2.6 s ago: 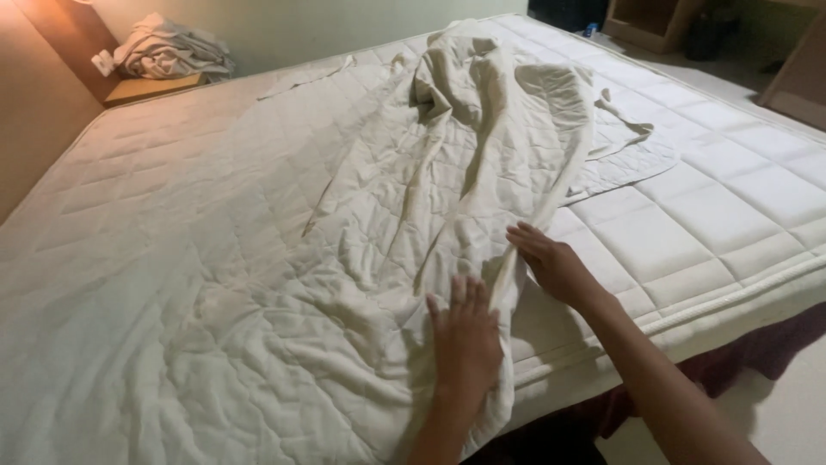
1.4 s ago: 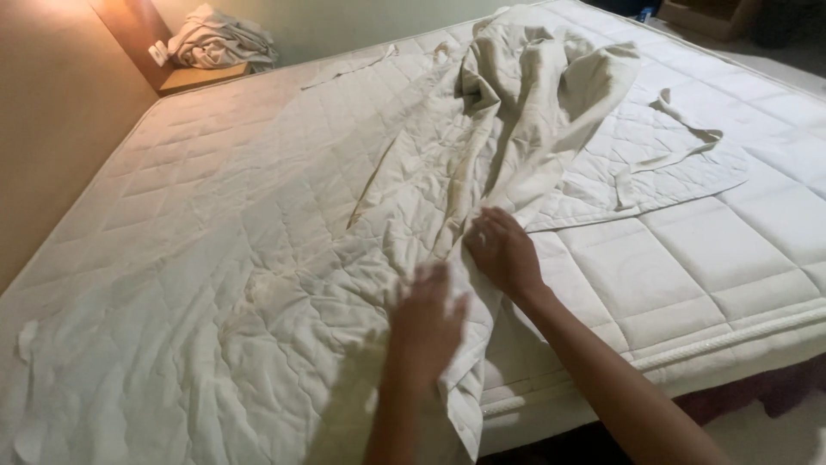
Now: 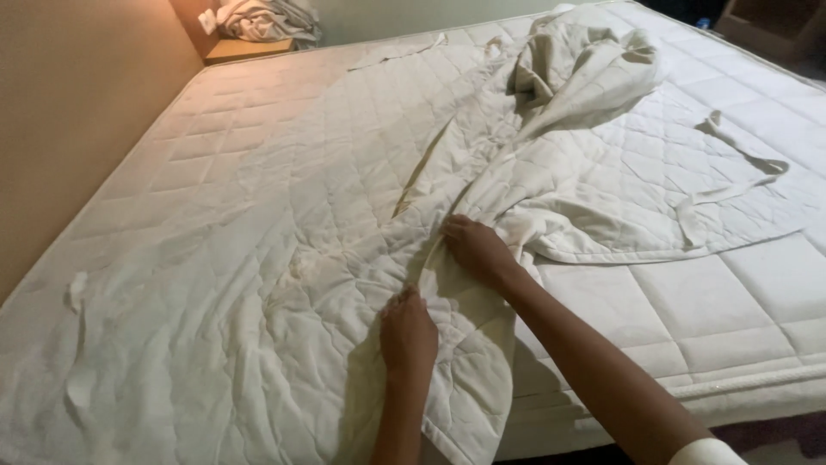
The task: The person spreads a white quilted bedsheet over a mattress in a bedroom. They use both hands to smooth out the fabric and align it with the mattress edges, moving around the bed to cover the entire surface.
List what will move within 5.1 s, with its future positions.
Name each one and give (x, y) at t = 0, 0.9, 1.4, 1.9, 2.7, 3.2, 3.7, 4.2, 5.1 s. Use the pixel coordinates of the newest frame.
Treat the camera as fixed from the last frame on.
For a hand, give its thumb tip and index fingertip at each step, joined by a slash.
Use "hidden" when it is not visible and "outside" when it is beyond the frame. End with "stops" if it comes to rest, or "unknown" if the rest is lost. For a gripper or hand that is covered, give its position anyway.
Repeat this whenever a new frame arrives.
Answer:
white quilted bedsheet: (432, 213) (495, 198) (491, 211) (490, 217) (514, 216) (508, 228) (521, 220) (528, 223) (527, 225)
left hand: (421, 303)/(414, 287) (586, 265)/(580, 230) (601, 289)/(581, 254) (608, 317)/(587, 276) (650, 315)/(633, 272) (667, 335)/(643, 290) (625, 314)/(594, 277) (658, 333)/(617, 293) (596, 337)/(570, 295)
right hand: (451, 246)/(447, 240) (629, 236)/(634, 219) (622, 260)/(630, 236) (633, 283)/(643, 256) (683, 288)/(701, 264) (697, 305)/(717, 279) (633, 300)/(635, 271) (659, 322)/(665, 287) (592, 318)/(601, 283)

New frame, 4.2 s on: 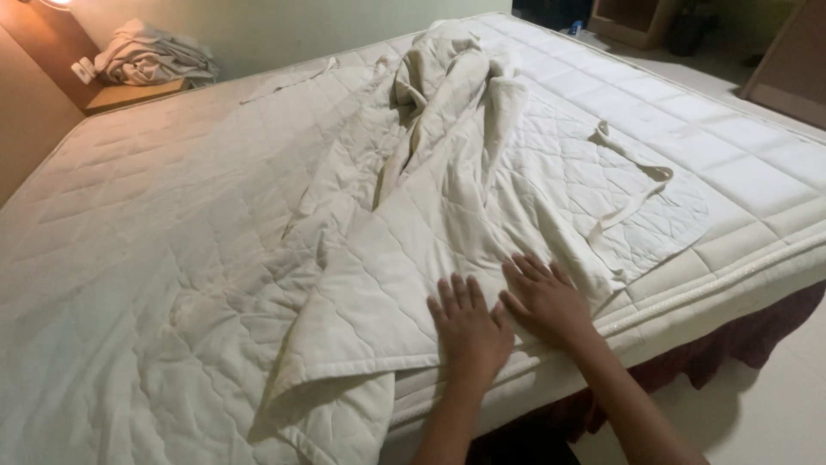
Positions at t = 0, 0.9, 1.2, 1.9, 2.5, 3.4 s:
white quilted bedsheet: (381, 226) (374, 229) (375, 239) (343, 244) (336, 237) (439, 206)
left hand: (499, 305)/(468, 276) (445, 320)/(422, 286) (464, 326)/(438, 291) (459, 335)/(429, 295) (454, 329)/(425, 290) (486, 314)/(461, 281)
right hand: (505, 295)/(509, 263) (447, 304)/(453, 270) (465, 312)/(466, 276) (458, 314)/(459, 279) (457, 314)/(460, 280) (492, 308)/(485, 273)

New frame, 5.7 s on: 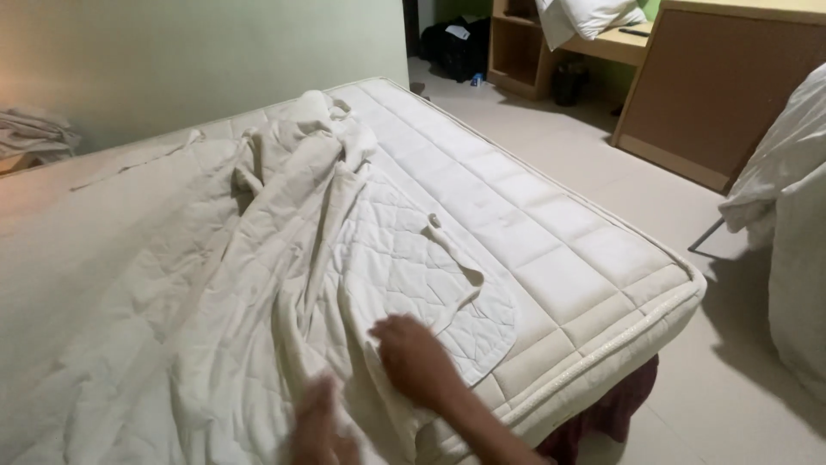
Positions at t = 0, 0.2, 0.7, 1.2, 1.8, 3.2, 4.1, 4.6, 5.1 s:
white quilted bedsheet: (239, 284) (238, 284) (251, 292) (264, 283) (300, 232) (365, 142) (360, 153) (320, 217) (272, 308)
left hand: (371, 434)/(349, 394) (396, 376)/(372, 337) (411, 380)/(385, 345) (468, 366)/(438, 324) (482, 282)/(455, 252) (559, 260)/(524, 225) (577, 232)/(556, 207) (513, 274)/(503, 251) (387, 435)/(361, 390)
right hand: (381, 360)/(370, 346) (406, 339)/(405, 320) (410, 353)/(412, 324) (459, 337)/(457, 309) (497, 257)/(493, 240) (567, 203)/(561, 192) (574, 217)/(568, 209) (569, 229)/(565, 214) (409, 394)/(411, 361)

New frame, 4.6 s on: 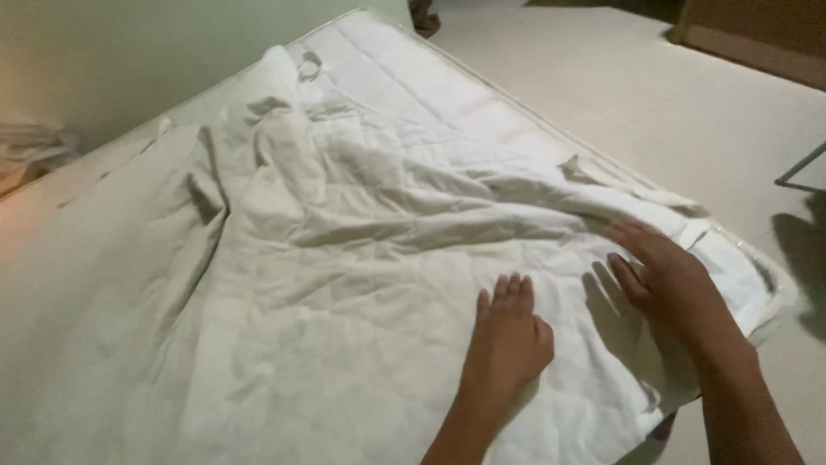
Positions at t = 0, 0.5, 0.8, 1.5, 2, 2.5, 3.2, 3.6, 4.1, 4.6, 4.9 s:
white quilted bedsheet: (290, 271) (259, 378) (252, 391) (236, 408) (227, 404) (229, 405) (238, 383) (246, 371) (248, 359) (251, 347) (269, 338)
left hand: (538, 322)/(525, 282) outside outside outside outside outside outside outside outside (486, 454)/(473, 397) (558, 445)/(539, 376)
right hand: (615, 261)/(610, 234) outside/(416, 439) outside/(412, 431) outside/(430, 431) outside/(423, 447) outside outside outside outside (566, 381)/(587, 347) (592, 364)/(628, 327)

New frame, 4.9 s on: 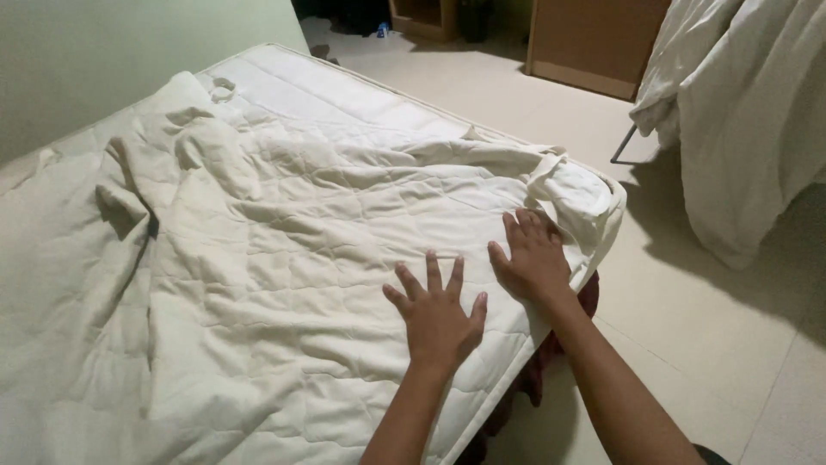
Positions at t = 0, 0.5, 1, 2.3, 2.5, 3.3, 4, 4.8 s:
white quilted bedsheet: (206, 284) (231, 248) (283, 237) (206, 290) (216, 271) (188, 257) stops
left hand: (482, 299)/(456, 258) (514, 230)/(495, 197) (544, 204)/(528, 172) (410, 278)/(386, 252) (404, 255)/(378, 232) (420, 111)/(381, 98) unknown
right hand: (492, 247)/(508, 216) (571, 181)/(573, 169) (568, 181)/(580, 165) (436, 261)/(453, 227) (432, 250)/(449, 217) (453, 77)/(446, 37) unknown

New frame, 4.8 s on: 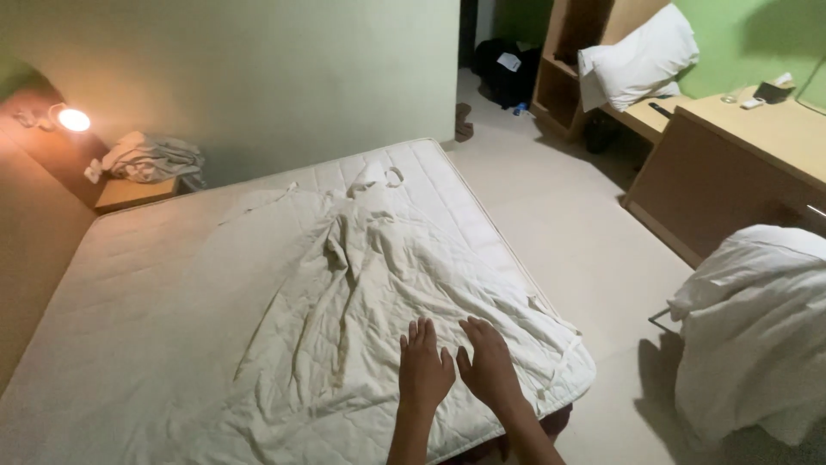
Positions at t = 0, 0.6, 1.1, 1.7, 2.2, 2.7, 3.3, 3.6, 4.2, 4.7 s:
left hand: (445, 348)/(427, 320) (478, 320)/(458, 299) (490, 291)/(467, 272) (526, 252)/(502, 238) (549, 231)/(525, 220) (521, 251)/(498, 241) (534, 206)/(511, 198) (542, 199)/(518, 192) (535, 194)/(510, 189) (536, 177)/(515, 173)
right hand: (461, 351)/(464, 321) (500, 315)/(499, 287) (519, 284)/(516, 259) (546, 246)/(542, 223) (562, 224)/(557, 204) (541, 231)/(535, 214) (549, 189)/(540, 171) (557, 181)/(547, 163) (546, 182)/(536, 167) (546, 161)/(536, 148)

